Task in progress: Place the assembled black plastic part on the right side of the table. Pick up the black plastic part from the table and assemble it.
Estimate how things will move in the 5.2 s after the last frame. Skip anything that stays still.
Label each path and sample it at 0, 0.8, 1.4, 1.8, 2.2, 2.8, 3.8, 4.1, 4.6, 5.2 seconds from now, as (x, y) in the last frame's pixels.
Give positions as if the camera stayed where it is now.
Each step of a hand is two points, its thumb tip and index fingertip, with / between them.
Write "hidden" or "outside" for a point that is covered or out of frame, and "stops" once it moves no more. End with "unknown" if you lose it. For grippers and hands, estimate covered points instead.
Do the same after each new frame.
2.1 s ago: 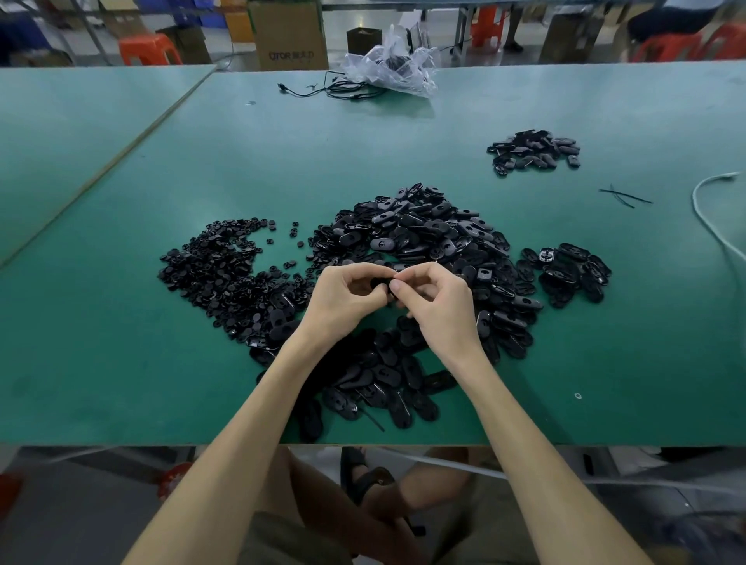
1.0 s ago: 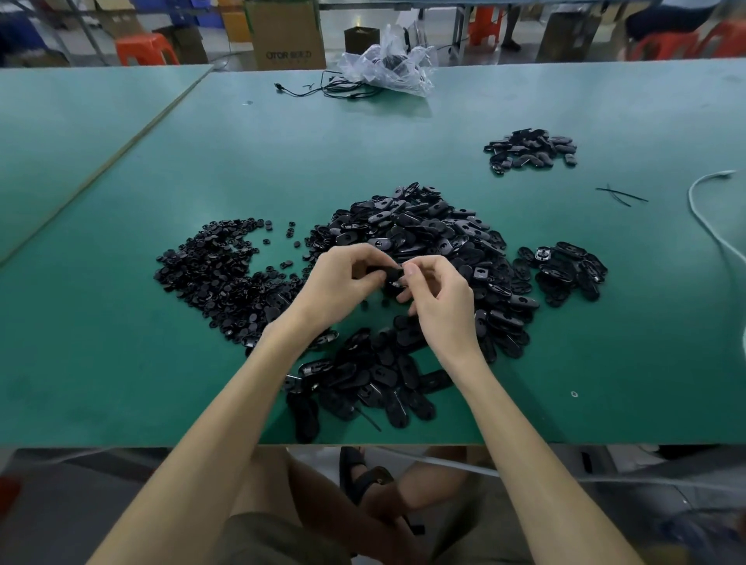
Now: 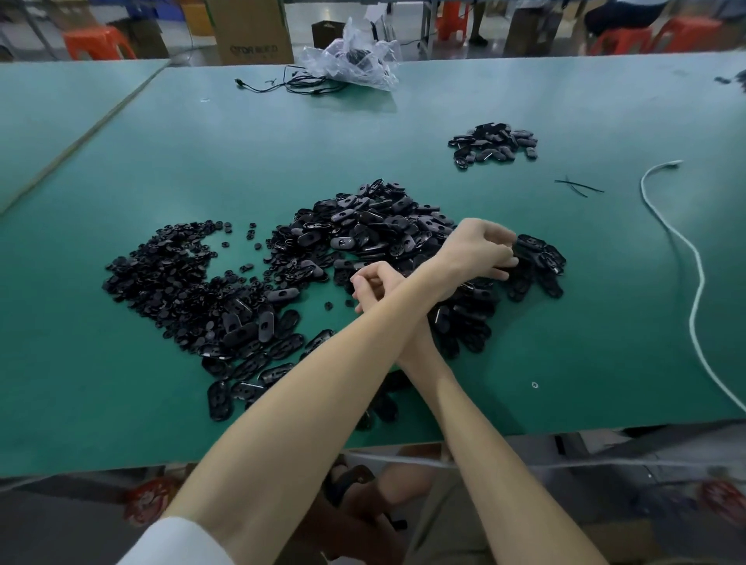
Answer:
black oval plastic part: hidden hidden (373, 280) (370, 274) (366, 266) (370, 268) (374, 269) (371, 267) (364, 271) (363, 267)
left hand: (503, 259)/(505, 244) (286, 272)/(278, 265) (298, 269)/(290, 274) (314, 252)/(313, 254) (351, 261)/(354, 258) (354, 271)/(353, 265) (352, 271)/(357, 262) (354, 269)/(357, 262) (357, 271)/(352, 270) (356, 262)/(353, 259)

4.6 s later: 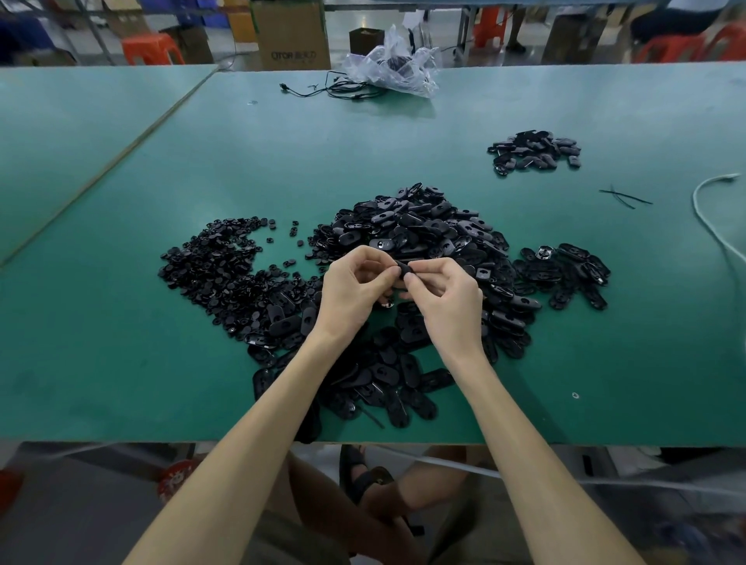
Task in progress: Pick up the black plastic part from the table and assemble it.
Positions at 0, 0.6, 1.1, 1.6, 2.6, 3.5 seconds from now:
left hand: (396, 271)/(391, 269) (397, 262)/(393, 259) (395, 266)/(400, 252) (399, 275)/(403, 265) stops
right hand: (408, 277)/(411, 270) (402, 277)/(403, 274) (417, 264)/(413, 264) (417, 265)/(413, 269) (420, 262)/(418, 267) (414, 267)/(412, 274)

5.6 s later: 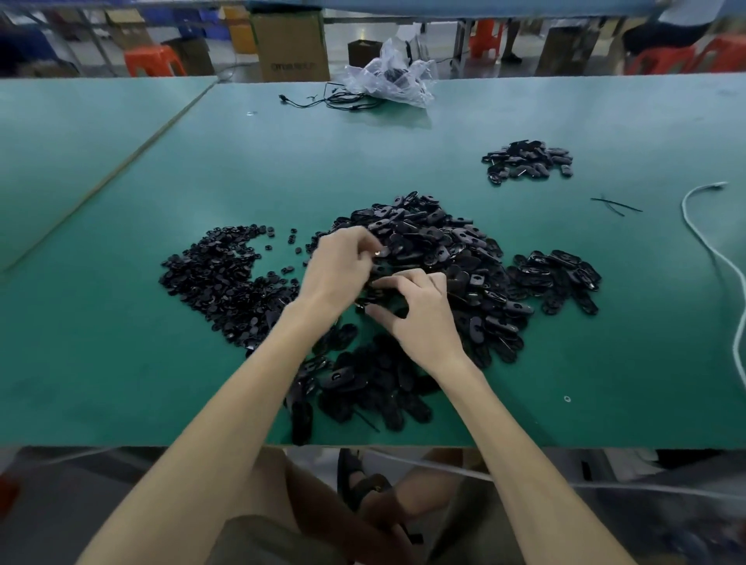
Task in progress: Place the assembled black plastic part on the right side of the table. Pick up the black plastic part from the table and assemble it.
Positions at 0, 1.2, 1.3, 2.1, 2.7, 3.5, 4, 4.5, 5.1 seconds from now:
left hand: (362, 252)/(380, 248) (379, 272)/(377, 268) (382, 270)/(385, 264) (387, 280)/(382, 274) (386, 276)/(383, 269) (388, 285)/(388, 279) (391, 281)/(386, 267) (387, 281)/(392, 269) (384, 280)/(388, 264)
right hand: (368, 305)/(377, 285) (406, 277)/(400, 274) (408, 276)/(400, 273) (413, 279)/(406, 271) (413, 281)/(405, 271) (402, 286)/(395, 270) (405, 286)/(394, 270) (392, 295)/(399, 285) (388, 291)/(400, 284)

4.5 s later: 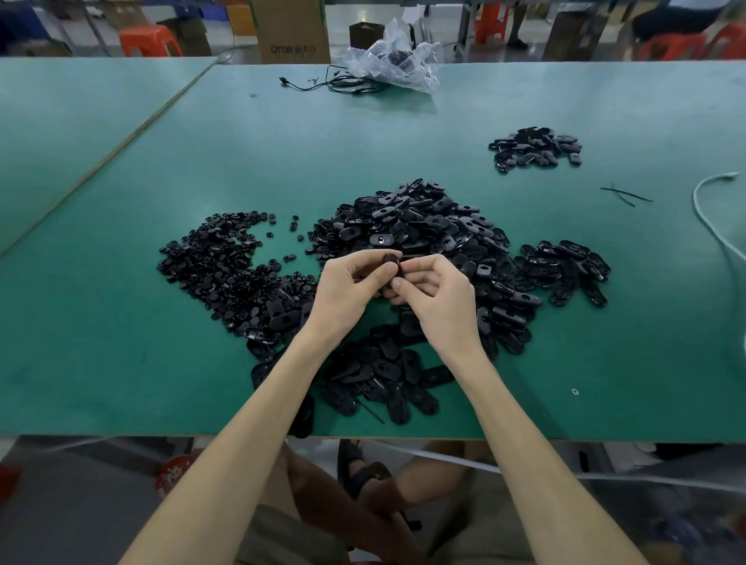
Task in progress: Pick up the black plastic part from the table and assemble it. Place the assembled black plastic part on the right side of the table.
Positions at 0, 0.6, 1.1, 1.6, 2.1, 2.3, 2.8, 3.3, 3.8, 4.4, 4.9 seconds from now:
black oval plastic part: (393, 266) (391, 265) (399, 274) (404, 275) (399, 274) (393, 277) (397, 276) (397, 275) (413, 233) hidden hidden
left hand: (392, 269)/(397, 257) (389, 268)/(393, 251) (394, 275)/(403, 258) (399, 279)/(411, 261) (391, 280)/(404, 262) (389, 282)/(399, 267) (391, 281)/(401, 268) (392, 281)/(401, 266) (405, 239)/(421, 225) (547, 257)/(552, 237) (388, 223)/(410, 219)
right hand: (397, 283)/(404, 274) (393, 279)/(405, 272) (411, 267)/(409, 257) (415, 269)/(414, 257) (412, 269)/(414, 257) (406, 273)/(408, 265) (407, 274)/(409, 268) (409, 272)/(408, 266) (411, 276)/(403, 269) unknown

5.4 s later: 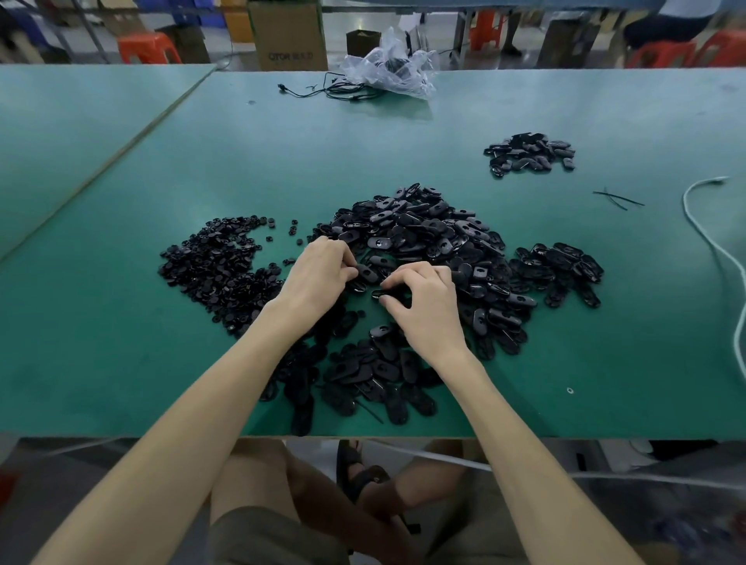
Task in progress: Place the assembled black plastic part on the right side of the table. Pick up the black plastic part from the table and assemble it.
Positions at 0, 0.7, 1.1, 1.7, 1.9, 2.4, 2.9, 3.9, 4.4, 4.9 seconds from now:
black oval plastic part: (390, 294) (411, 264) (408, 265) (411, 264) (411, 264) (409, 267) (404, 268) (402, 268) (396, 273) (401, 267)
left hand: (351, 269)/(351, 267) (388, 254)/(397, 252) (388, 268)/(393, 257) (389, 266)/(395, 259) (391, 271)/(396, 261) (397, 270)/(398, 264) (392, 270)/(393, 267) (396, 268)/(384, 257) (395, 261)/(396, 257) (391, 265)/(401, 259)
right hand: (384, 294)/(385, 285) (425, 263)/(419, 259) (419, 272)/(414, 253) (420, 270)/(418, 257) (418, 269)/(421, 259) (417, 270)/(414, 259) (412, 271)/(409, 262) (415, 271)/(409, 262) (393, 277)/(403, 279) (413, 267)/(410, 266)

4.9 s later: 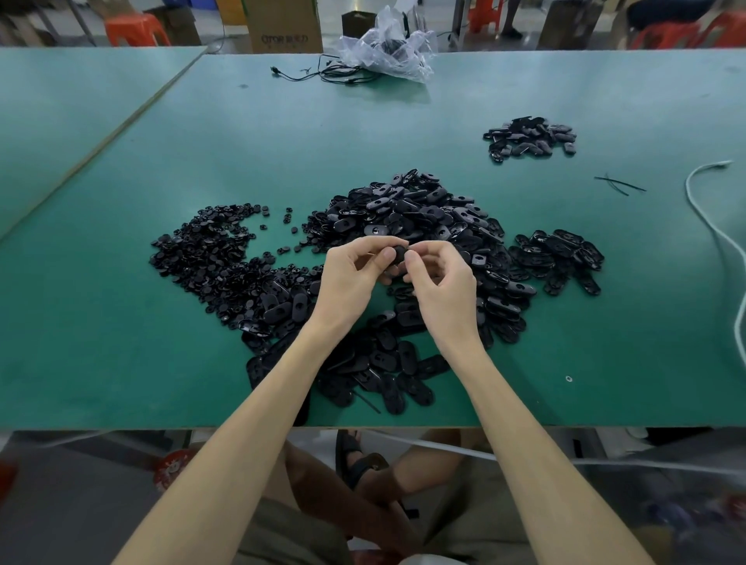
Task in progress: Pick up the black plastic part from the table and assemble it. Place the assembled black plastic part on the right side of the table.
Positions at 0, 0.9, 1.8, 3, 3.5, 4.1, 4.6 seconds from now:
black oval plastic part: (400, 254) (403, 260) (391, 266) (436, 224) hidden hidden hidden
left hand: (390, 252)/(400, 245) (392, 264)/(403, 246) (384, 273)/(404, 259) (426, 226)/(439, 215) (555, 233)/(555, 230) (407, 211)/(423, 206) (362, 274)/(361, 266)
right hand: (412, 254)/(409, 253) (414, 257)/(414, 257) (404, 265)/(405, 269) (414, 262)/(405, 260) unknown

